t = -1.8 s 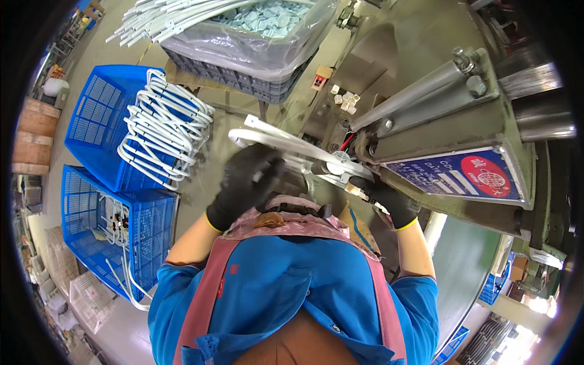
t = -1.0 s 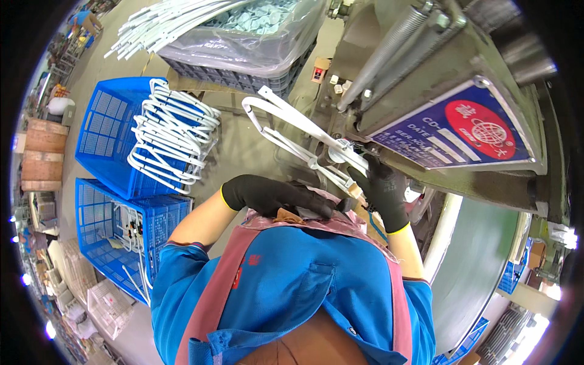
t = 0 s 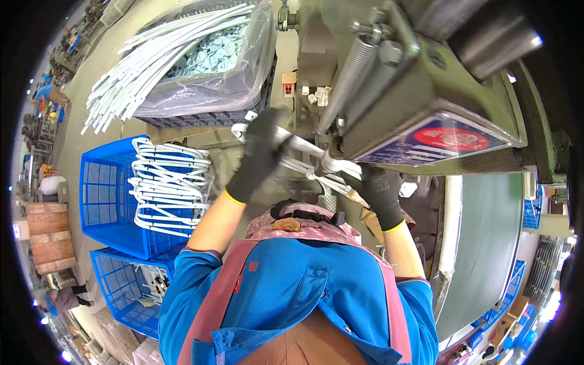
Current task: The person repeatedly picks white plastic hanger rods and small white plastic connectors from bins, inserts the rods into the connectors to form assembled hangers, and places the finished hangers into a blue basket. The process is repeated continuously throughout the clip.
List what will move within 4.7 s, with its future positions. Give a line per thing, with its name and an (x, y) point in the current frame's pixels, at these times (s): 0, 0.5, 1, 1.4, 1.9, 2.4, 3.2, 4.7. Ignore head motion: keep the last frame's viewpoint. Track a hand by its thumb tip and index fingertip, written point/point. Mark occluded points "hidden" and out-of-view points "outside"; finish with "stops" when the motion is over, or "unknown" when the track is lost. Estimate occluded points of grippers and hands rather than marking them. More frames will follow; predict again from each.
white folding tube frame assembly: (315, 160) (317, 157) (319, 156) (322, 169) (353, 210) (359, 206) (346, 207) (395, 212)
round white plastic connector: (332, 162) (338, 160) (338, 160) (351, 176) (376, 243) (384, 234) (378, 238) (414, 215)
left hand: (293, 136)/(282, 112) (255, 113)/(261, 115) (256, 113)/(261, 115) (253, 119)/(261, 119) (331, 151)/(333, 149) (329, 148)/(329, 143) (311, 151)/(312, 136) (228, 227)/(221, 235)
right hand: (345, 175)/(358, 156) (348, 176)/(364, 161) (353, 177)/(366, 161) (358, 194)/(374, 184) (367, 252)/(377, 240) (377, 245)/(387, 235) (370, 246)/(382, 235) (377, 253)/(365, 212)

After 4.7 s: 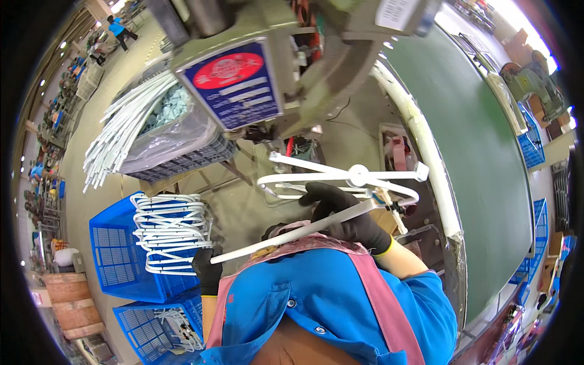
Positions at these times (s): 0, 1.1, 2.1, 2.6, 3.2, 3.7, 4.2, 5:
white folding tube frame assembly: (338, 179) (346, 176) (353, 188) (358, 182) (336, 181) (334, 186) (343, 192) (343, 192)
curved white rod: (297, 234) (330, 161) (343, 171) (344, 167) (356, 157) (352, 167) (332, 170) (337, 180)
left hand: (218, 249)/(213, 256) (246, 193)/(244, 178) (276, 179)/(276, 161) (283, 172)/(280, 159) (280, 161)/(277, 139) (282, 163)/(280, 139) (259, 163)/(265, 139) (262, 157)/(270, 137)
right hand: (329, 222)/(313, 190) (421, 146)/(413, 143) (432, 169)/(426, 168) (412, 156)/(423, 150) (309, 158)/(306, 148) (306, 162)/(304, 157) (349, 209)/(354, 169) (346, 209)/(351, 176)

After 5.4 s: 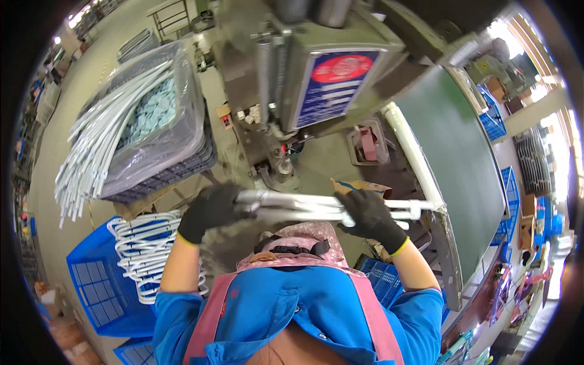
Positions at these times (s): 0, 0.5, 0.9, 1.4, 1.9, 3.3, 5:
white folding tube frame assembly: (324, 208) (405, 151) (451, 97) hidden hidden hidden hidden
curved white rod: (328, 201) (445, 162) hidden hidden hidden hidden hidden
white U-shaped tube with strap and orange buckle: hidden hidden hidden outside outside outside (327, 238)
white U-shaped tube with end brackets: hidden hidden hidden hidden hidden (155, 284) (323, 272)
left hand: (255, 217)/(248, 194) (333, 230)/(328, 201) (328, 222)/(323, 210) (283, 337)/(284, 338) outside outside (294, 295)/(293, 277)
right hand: (344, 224)/(338, 193) (420, 186)/(406, 176) (419, 130)/(423, 109) (316, 237)/(305, 230) (243, 295)/(238, 288) (167, 285)/(167, 280) (363, 231)/(370, 228)

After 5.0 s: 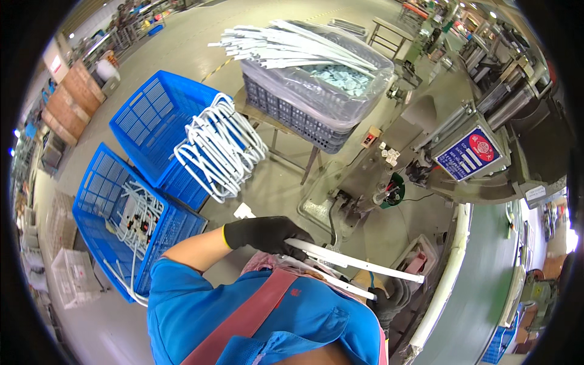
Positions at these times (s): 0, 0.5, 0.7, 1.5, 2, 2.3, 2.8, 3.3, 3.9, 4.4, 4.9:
white U-shaped tube with strap and orange buckle: (351, 262) (334, 209) (333, 212) (333, 207) (349, 215) (370, 230) (365, 222) (363, 178) (357, 187) (364, 180) (365, 179)
white U-shaped tube with end brackets: (324, 276) (323, 214) (318, 210) (319, 198) (338, 219) (355, 237) (355, 234) (357, 204) (352, 212) (367, 198) (379, 173)
round white plastic connector: hidden hidden hidden hidden (385, 171) (395, 191) (389, 191) stops
left hand: (297, 259)/(311, 250) (342, 137)/(349, 137) (358, 94)/(359, 89) (354, 100)/(356, 98) (386, 178)/(391, 168) (394, 201)/(405, 186) (373, 190)/(375, 173) (336, 163)/(340, 158) (331, 169)/(334, 166) (331, 161)/(337, 158) (331, 161)/(335, 161)
right hand: (372, 288)/(379, 290) (364, 251)/(362, 242) (358, 246)/(357, 241) (357, 240)/(356, 232) (378, 249)/(378, 245) (398, 257)/(395, 251) (401, 246)/(396, 241) (406, 223)/(402, 213) (394, 230)/(391, 220) (404, 232)/(406, 222) (406, 209)/(410, 200)

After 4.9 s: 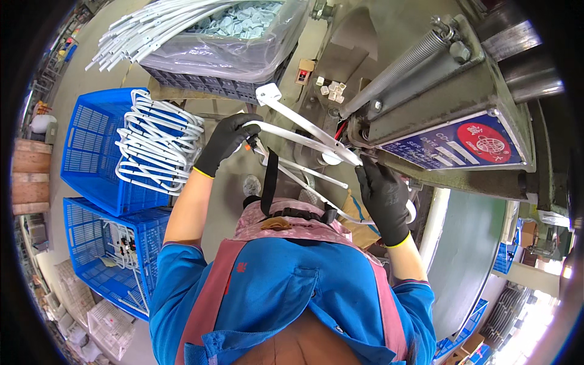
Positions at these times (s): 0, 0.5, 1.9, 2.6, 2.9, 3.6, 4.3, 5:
white U-shaped tube with strap and orange buckle: (301, 140) (302, 141) (300, 145) (280, 148) (278, 149) (314, 148) (323, 145) (283, 175)
white U-shaped tube with end brackets: (315, 130) (321, 130) (322, 134) (323, 152) (328, 153) (333, 146) (345, 140) (272, 187)
round white plastic connector: hidden hidden (290, 210) (322, 170) (336, 151) (338, 154) (347, 152) (254, 184)
left hand: (255, 128)/(261, 124) (258, 130)/(262, 125) (294, 217)/(304, 203) (350, 173)/(346, 133) (339, 175)/(340, 132) (308, 153)/(322, 115) (315, 152)/(326, 112) (234, 198)/(219, 172)
right hand: (362, 170)/(365, 157) (364, 172)/(368, 158) (344, 197)/(348, 171) (343, 192)/(347, 162) (343, 191)/(350, 170) (357, 199)/(366, 204) (367, 196)/(379, 197) (361, 155)/(358, 156)

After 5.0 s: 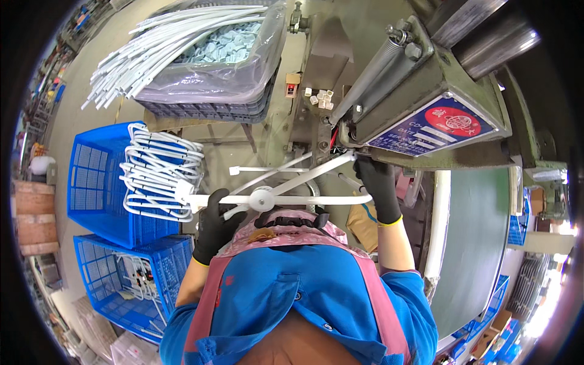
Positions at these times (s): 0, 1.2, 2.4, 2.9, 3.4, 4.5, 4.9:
white U-shaped tube with strap and orange buckle: (287, 186) (271, 197) (238, 196) (238, 196) (265, 180) stops
white U-shaped tube with end brackets: (278, 200) (274, 202) (267, 188) (267, 188) (262, 181) (262, 190) (264, 196)
curved white rod: hidden hidden (153, 110) (223, 133) (288, 165) (264, 174) (277, 159)
round white plastic connector: (262, 199) (265, 198) (243, 190) (247, 185) (250, 182) (249, 188) (245, 190)
left hand: (245, 215)/(227, 192) (191, 108)/(195, 98) (220, 137)/(222, 123) (260, 148)/(259, 130) (181, 155)/(182, 153) (171, 158)/(185, 152) (234, 160)/(225, 141)
right hand: (358, 156)/(355, 157) (352, 163)/(348, 158) (271, 179)/(267, 155) (322, 190)/(326, 172) (377, 213)/(378, 207) (346, 199)/(344, 192) (338, 169)/(340, 151)

